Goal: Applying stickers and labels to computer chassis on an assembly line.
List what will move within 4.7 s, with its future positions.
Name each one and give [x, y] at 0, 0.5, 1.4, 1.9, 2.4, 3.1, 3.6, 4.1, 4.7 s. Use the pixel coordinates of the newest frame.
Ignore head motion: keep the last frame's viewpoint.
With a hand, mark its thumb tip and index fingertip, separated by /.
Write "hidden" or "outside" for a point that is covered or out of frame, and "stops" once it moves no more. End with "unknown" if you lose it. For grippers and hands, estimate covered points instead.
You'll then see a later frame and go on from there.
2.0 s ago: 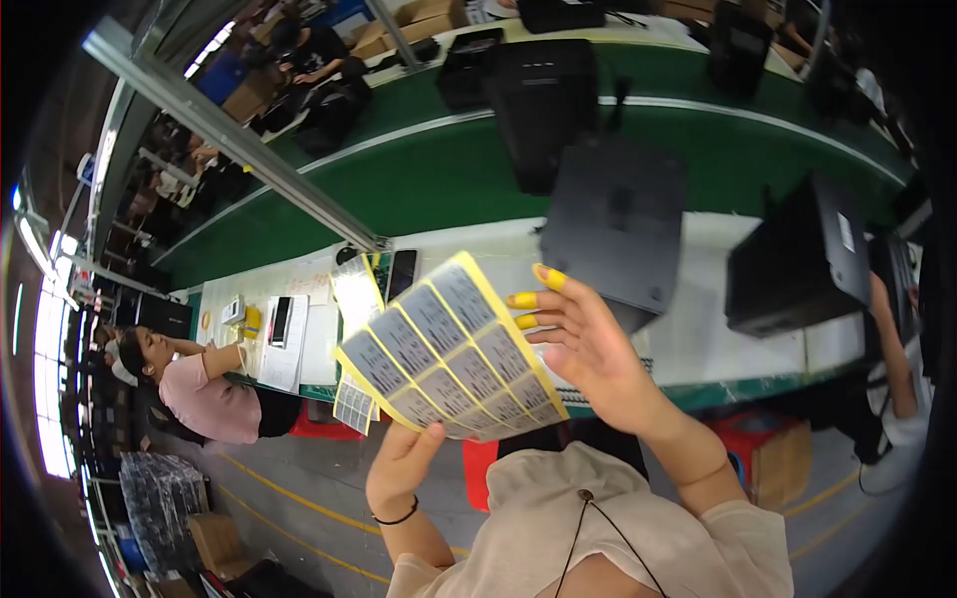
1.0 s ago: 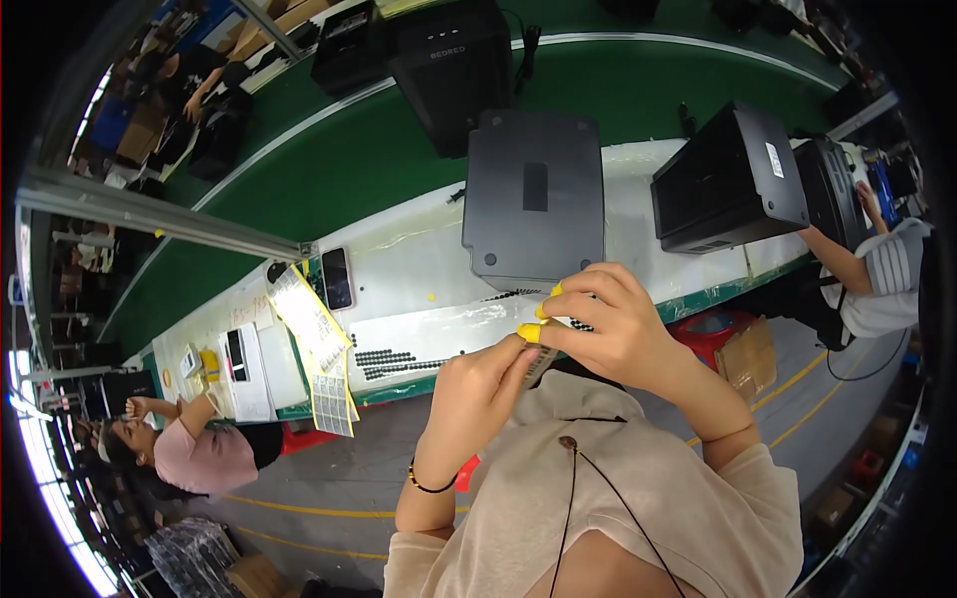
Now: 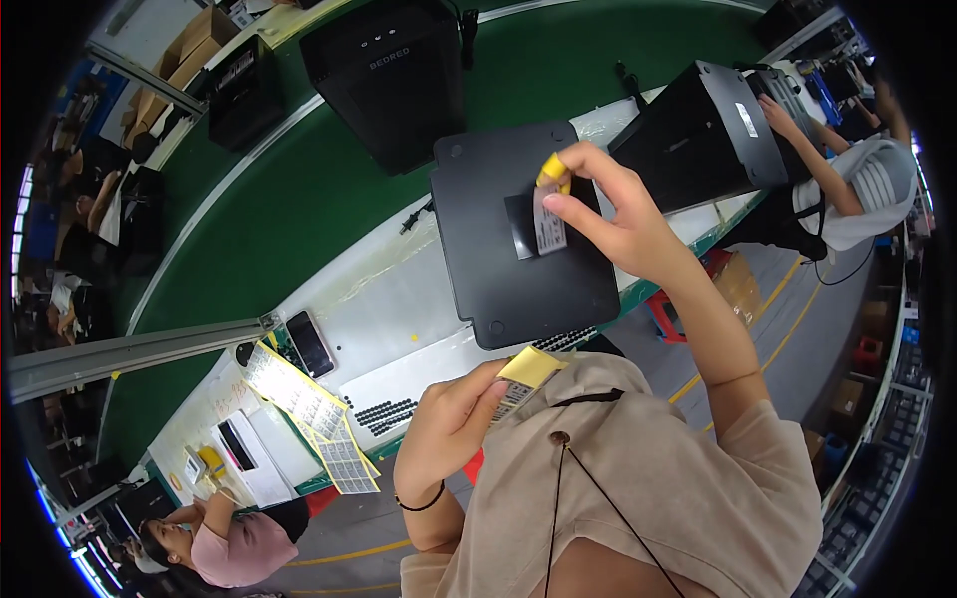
yellow-backed label sheet: [523, 378] [513, 374] [460, 386] [427, 390] stops
black chassis: [523, 235] [523, 235] [524, 235] [593, 199] [620, 186] stops
black chassis: [389, 82] [389, 82] [389, 82] [389, 82] [412, 35] [397, 182] [316, 227] [401, 256] [391, 279]
silver product label: [549, 220] [532, 228] [525, 228] [602, 189] [665, 166] stops
left hand: [502, 388]/[513, 365] [497, 387]/[506, 367] [422, 374]/[430, 368] [350, 251]/[327, 242] [397, 43]/[342, 42] [388, 227]/[396, 204] [386, 301]/[290, 241] [443, 339]/[353, 310] [496, 375]/[489, 358]
right hand: [551, 209]/[548, 181] [534, 221]/[523, 157] [556, 182]/[590, 116] [629, 141]/[618, 115] [639, 77]/[636, 45] [428, 120]/[438, 94] [474, 152]/[455, 181] [421, 190]/[403, 210] [542, 351]/[537, 346]

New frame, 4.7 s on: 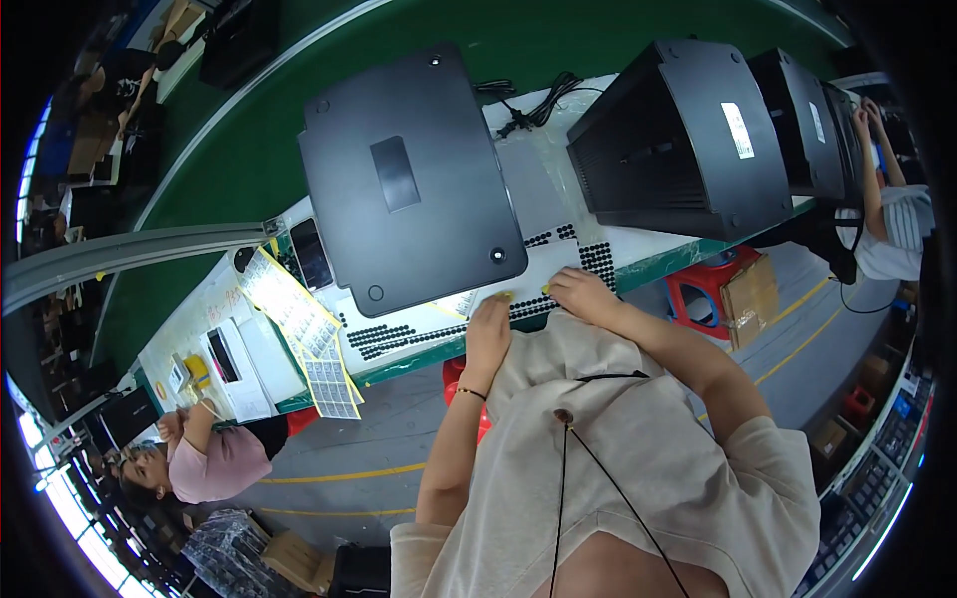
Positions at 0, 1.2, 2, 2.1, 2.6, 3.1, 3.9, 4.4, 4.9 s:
round black rubber pad: hidden hidden [526, 171] [527, 168] [520, 159] [483, 88] [438, 55] hidden hidden
left hand: [504, 315]/[500, 296] [478, 316]/[466, 297] [383, 311]/[344, 293] [378, 306]/[340, 289] [394, 320]/[391, 306] [387, 282]/[323, 266] [266, 247]/[196, 272] [317, 108]/[218, 99] [317, 120]/[302, 70]
right hand: [557, 300]/[552, 294] [516, 249]/[516, 243] [508, 261]/[542, 173] [506, 261]/[543, 169] [508, 268]/[536, 163] [490, 106]/[497, 88] [458, 75]/[466, 61] [431, 73]/[442, 10] [435, 66]/[436, 13]

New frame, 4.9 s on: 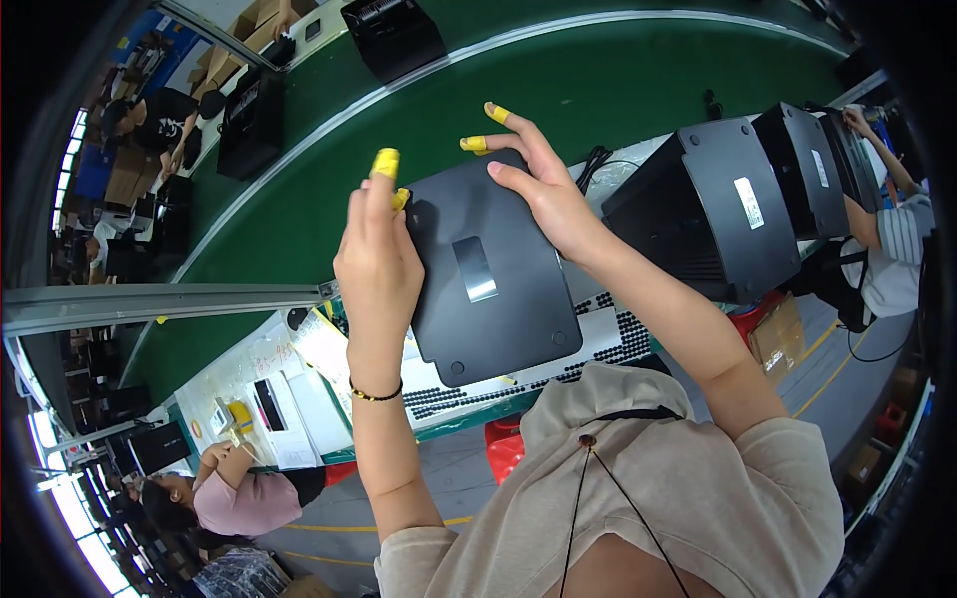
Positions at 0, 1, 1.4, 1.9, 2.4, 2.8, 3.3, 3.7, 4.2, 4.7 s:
yellow-backed label sheet: hidden [411, 337] [372, 436] [459, 455] [484, 432] [488, 430] [453, 427] [468, 421] [467, 412] [448, 418]
silver product label: hidden hidden hidden hidden hidden [488, 390] [515, 290] [474, 274] stops
left hand: [393, 215]/[383, 172] [394, 341]/[350, 345] [382, 509]/[333, 518] [459, 492]/[424, 438] [415, 428]/[435, 420] [432, 431]/[437, 411] [387, 433]/[398, 413] [408, 422]/[423, 415] [406, 413]/[419, 405] [388, 419]/[401, 407]
right hand: [493, 168]/[489, 114] [496, 163]/[496, 113] [442, 474]/[434, 458] [504, 454]/[509, 438] [508, 391]/[492, 386] [510, 376]/[492, 378] [527, 304]/[523, 298] [478, 250]/[460, 217] [476, 252]/[449, 215] [469, 251]/[452, 219]

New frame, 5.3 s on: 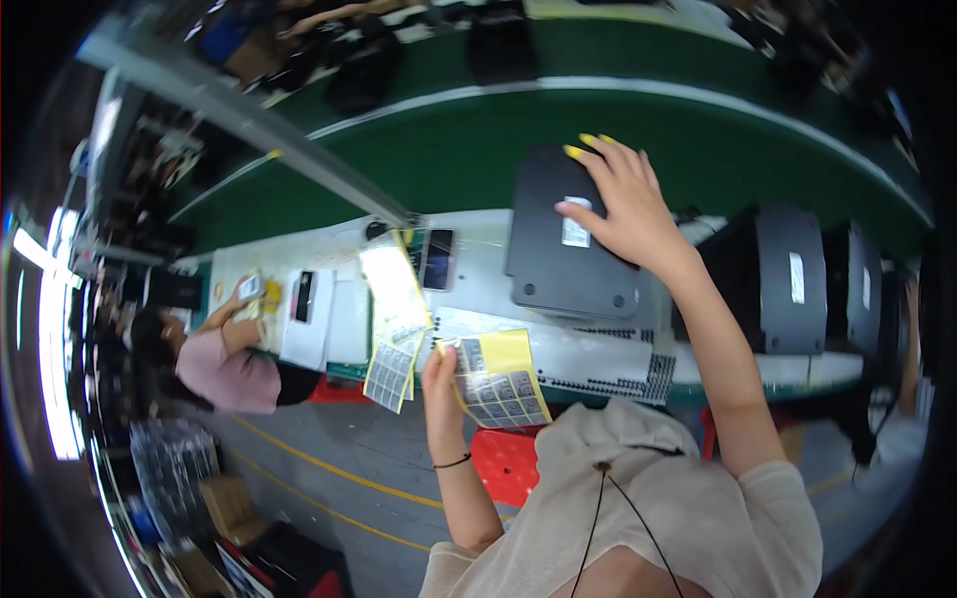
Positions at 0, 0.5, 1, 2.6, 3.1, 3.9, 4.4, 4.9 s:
yellow-backed label sheet: [496, 380] [480, 326] stops
small black screw plug: hidden hidden hidden hidden hidden [518, 361] [568, 354] [571, 341]
left hand: [447, 350]/[457, 343] [466, 385]/[445, 384] [532, 456]/[520, 463] [412, 274]/[413, 266] [414, 238]/[413, 233] [513, 358]/[515, 351] [564, 357]/[564, 356] [567, 344]/[567, 344]
right hand: [578, 196]/[583, 153] [605, 183]/[602, 148] [653, 154]/[655, 115] [720, 240]/[729, 202] [667, 390]/[691, 370] [525, 363]/[531, 361] [571, 359]/[575, 358] [575, 350]/[579, 348]

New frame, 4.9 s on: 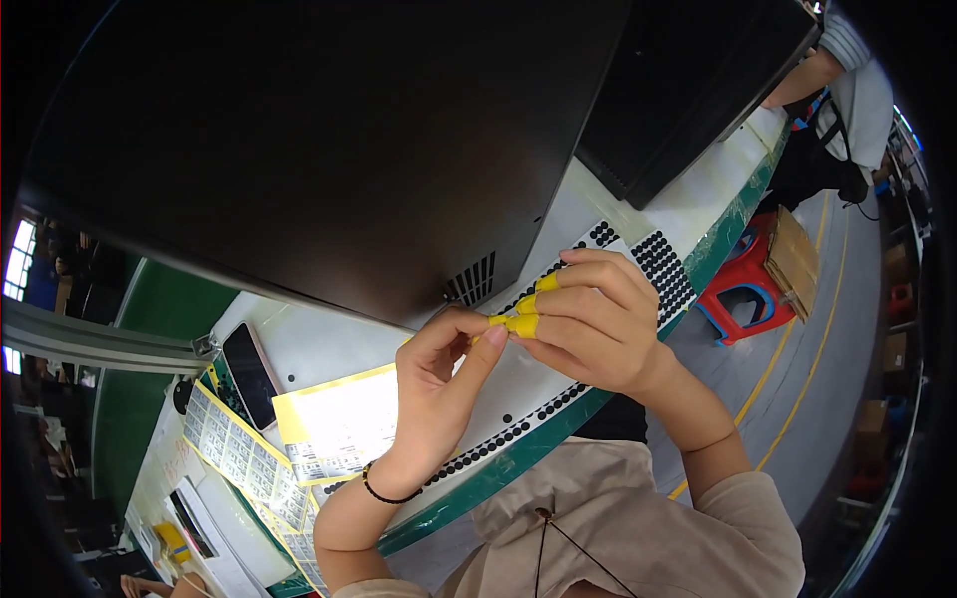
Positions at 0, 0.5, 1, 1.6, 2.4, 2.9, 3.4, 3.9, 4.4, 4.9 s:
black chassis: [344, 149] [344, 149] [344, 149] [429, 137] [343, 169] stops
small black screw plug: [505, 324] [548, 243] [538, 223] hidden hidden hidden [527, 213] stops
small black screw plug: hidden hidden hidden hidden hidden [393, 408] [513, 401] [531, 397] [533, 375] [548, 346]
left hand: [504, 336]/[505, 336] [488, 361]/[487, 334] [163, 332]/[163, 282] [271, 124]/[304, 106] [221, 374]/[217, 374] [384, 419]/[337, 379] [517, 421]/[485, 363] [520, 406]/[495, 368] [515, 398]/[523, 381] [535, 360]/[540, 355]
right hand: [527, 334]/[532, 320] [546, 253]/[571, 239] [546, 236]/[571, 223] [547, 228]/[560, 185] [575, 271]/[571, 240] [501, 388]/[504, 373] [530, 403]/[535, 395] [535, 402]/[542, 383] [536, 380]/[521, 386] [554, 351]/[551, 345]

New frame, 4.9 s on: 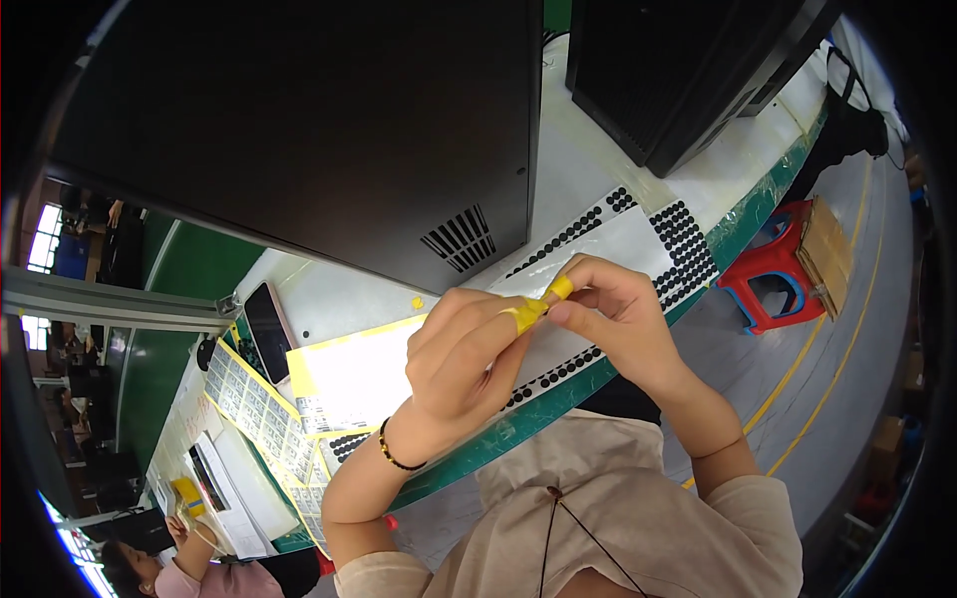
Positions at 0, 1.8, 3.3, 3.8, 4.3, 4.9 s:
black chassis: [336, 127] [405, 123] [367, 71] stops
smartphone: [269, 332] [269, 332] [273, 322] [297, 310] [288, 282] [302, 263]
right hand: [553, 313]/[550, 308] [525, 209]/[531, 164] [416, 386]/[424, 366] [301, 326]/[327, 299] [304, 258]/[314, 260] [333, 301]/[321, 242]

